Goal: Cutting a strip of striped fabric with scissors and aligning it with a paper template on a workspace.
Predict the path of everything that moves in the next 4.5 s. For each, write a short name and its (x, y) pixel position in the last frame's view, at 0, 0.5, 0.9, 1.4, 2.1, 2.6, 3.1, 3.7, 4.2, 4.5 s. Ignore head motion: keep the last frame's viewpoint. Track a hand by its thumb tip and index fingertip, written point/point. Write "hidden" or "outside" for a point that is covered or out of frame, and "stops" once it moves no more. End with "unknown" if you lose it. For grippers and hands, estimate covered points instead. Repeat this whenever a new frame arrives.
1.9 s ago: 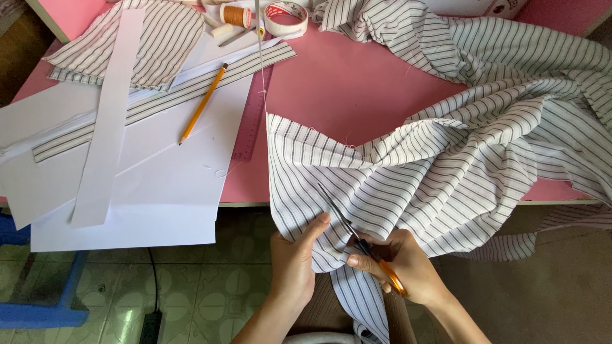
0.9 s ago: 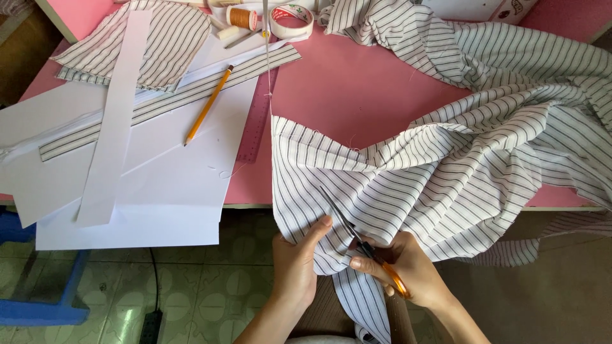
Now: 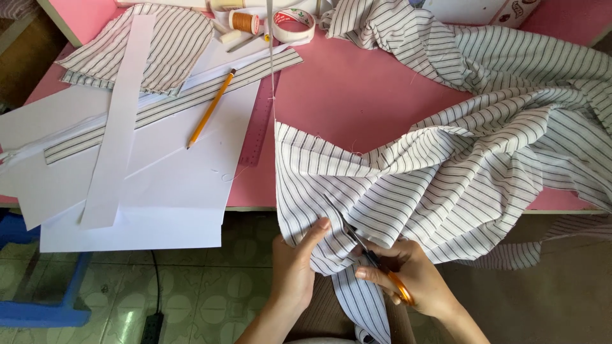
orange-handled scissors: (367, 252) (375, 266) (470, 180) (340, 127) (385, 115) (351, 101) (388, 259) (364, 257) (356, 253) (355, 253)
large striped fabric: (473, 160) (476, 160) (484, 145) (501, 125) (485, 160) (481, 123) (470, 142) (461, 140) stops
wide striped fabric strip: (354, 290) (351, 285) (351, 281) (340, 259) (341, 252) (336, 256) (351, 280) (347, 286) stops
left hand: (327, 222)/(322, 212) (330, 215)/(327, 233) (312, 223)/(303, 214) (299, 220)/(293, 207) (280, 216)/(299, 222) (272, 213)/(276, 201) (300, 215)/(299, 206) (297, 213)/(295, 199) (298, 216)/(305, 215) (299, 216)/(303, 212)
right hand: (356, 276)/(346, 260) (364, 296)/(365, 258) (444, 218)/(450, 172) (355, 149)/(347, 136) (400, 136)/(365, 117) (340, 132)/(334, 115) (383, 296)/(382, 278) (357, 279)/(355, 271) (345, 274)/(346, 266) (342, 275)/(345, 266)

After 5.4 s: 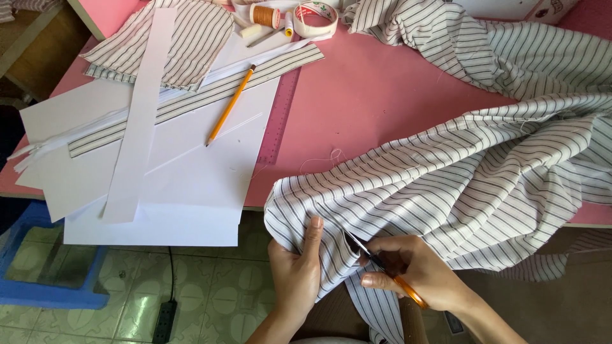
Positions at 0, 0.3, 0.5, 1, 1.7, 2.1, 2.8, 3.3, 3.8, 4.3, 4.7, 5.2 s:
orange-handled scissors: (373, 258) (373, 257) (371, 256) (373, 258) (374, 259) (374, 259) (373, 263) (385, 271) (372, 267) (368, 262) stops
left hand: (316, 220)/(321, 222) (316, 220)/(322, 227) (316, 221)/(322, 229) (316, 221)/(323, 231) (315, 220)/(323, 221) (316, 220)/(321, 217) (315, 222)/(319, 213) (311, 211)/(309, 204) (315, 220)/(308, 210) (319, 224)/(308, 218) stops
right hand: (360, 284)/(359, 273) (359, 282)/(361, 275) (359, 282)/(362, 276) (359, 285)/(364, 278) (359, 285)/(372, 282) (359, 285)/(365, 279) (357, 289)/(361, 283) (370, 299)/(379, 295) (366, 293)/(357, 277) (370, 290)/(357, 278) (362, 290)/(357, 277) (373, 287)/(357, 278)

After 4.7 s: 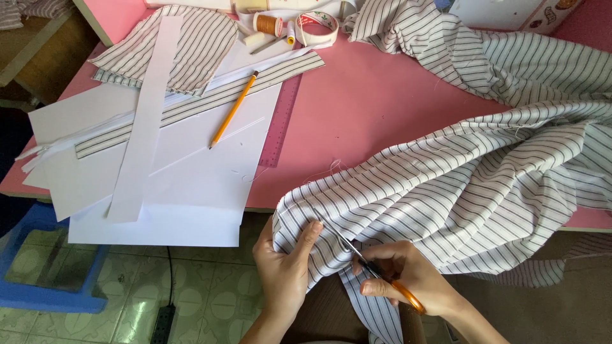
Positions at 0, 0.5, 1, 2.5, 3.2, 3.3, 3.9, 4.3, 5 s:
orange-handled scissors: (366, 262) (367, 260) (369, 262) (370, 268) (369, 274) (375, 276) (356, 264) stops
wide striped fabric strip: (357, 293) (359, 292) (359, 293) (355, 293) (328, 264) (328, 264) (321, 261) stops
left hand: (318, 224)/(310, 217) (320, 224)/(311, 218) (320, 224)/(312, 220) (319, 225)/(310, 219) (311, 222)/(313, 230) (311, 223)/(314, 230) (309, 223)/(311, 228) (309, 224)/(311, 235) (312, 226)/(313, 235)
right hand: (361, 290)/(356, 278) (371, 286)/(356, 278) (363, 291)/(359, 281) (357, 296)/(359, 286) (357, 303)/(361, 294) (370, 300)/(358, 290) (343, 288)/(345, 281) (338, 289)/(340, 280) (337, 289)/(340, 286)

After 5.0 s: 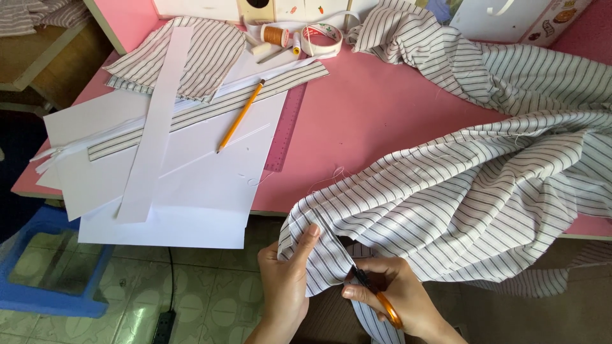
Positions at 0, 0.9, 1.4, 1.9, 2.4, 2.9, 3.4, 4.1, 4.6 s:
orange-handled scissors: (358, 270) (360, 273) (352, 266) (345, 265) (341, 264) (339, 262) (338, 261) (339, 259) (413, 196)
large striped fabric: (496, 161) (497, 162) (497, 161) (497, 161) (497, 161) (497, 160) (498, 161) (498, 161) (524, 64)
wide striped fabric strip: (325, 266) (317, 259) (315, 263) (309, 264) (308, 265) (307, 265) (306, 265) (305, 264) (217, 164)
left hand: (316, 228)/(318, 237) (306, 215)/(305, 223) (310, 221)/(308, 222) (303, 222)/(302, 227) (304, 224)/(303, 235) (304, 224)/(302, 233) (304, 225)/(304, 228) (300, 223)/(301, 224) (198, 60)/(206, 81)
right hand: (340, 292)/(343, 289) (345, 296)/(351, 290) (338, 287)/(338, 282) (327, 286)/(331, 282) (322, 279)/(327, 281) (321, 281)/(327, 280) (319, 280)/(330, 286) (323, 283)/(331, 286) (424, 212)/(408, 196)

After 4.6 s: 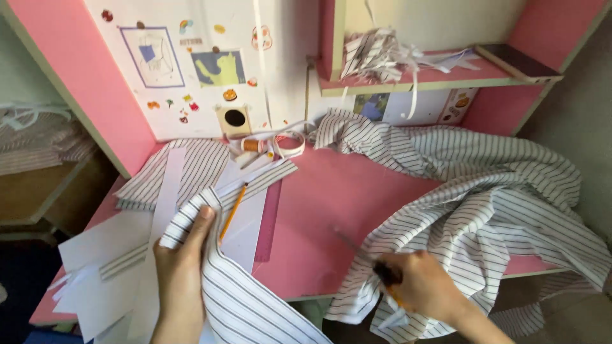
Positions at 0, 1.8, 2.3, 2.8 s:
orange-handled scissors: (379, 268) (421, 176) stops
wide striped fabric strip: (239, 301) (242, 146) (239, 175) (239, 175)
white paper template strip: (163, 225) (163, 225) (155, 232) (244, 201)
left hand: (208, 209)/(212, 217) (191, 90)/(195, 89) (182, 199)/(154, 183) (255, 180)/(251, 196)
right hand: (388, 282)/(374, 269) (441, 203)/(430, 178) (504, 287)/(513, 285) (504, 313)/(514, 310)

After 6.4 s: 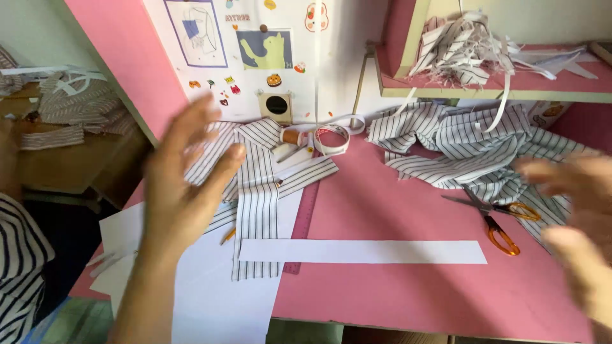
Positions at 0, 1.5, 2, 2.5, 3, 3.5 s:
wide striped fabric strip: (257, 196) (369, 269) (374, 274) (363, 270) (392, 275) (392, 260)
white paper template strip: (361, 251) (489, 223) (417, 243) (395, 247) (424, 251) (449, 268)
left hand: (230, 154)/(208, 119) (314, 224)/(323, 219) (339, 244)/(362, 188) (308, 224)/(315, 206) (324, 258)/(315, 252) (316, 247)/(299, 252)

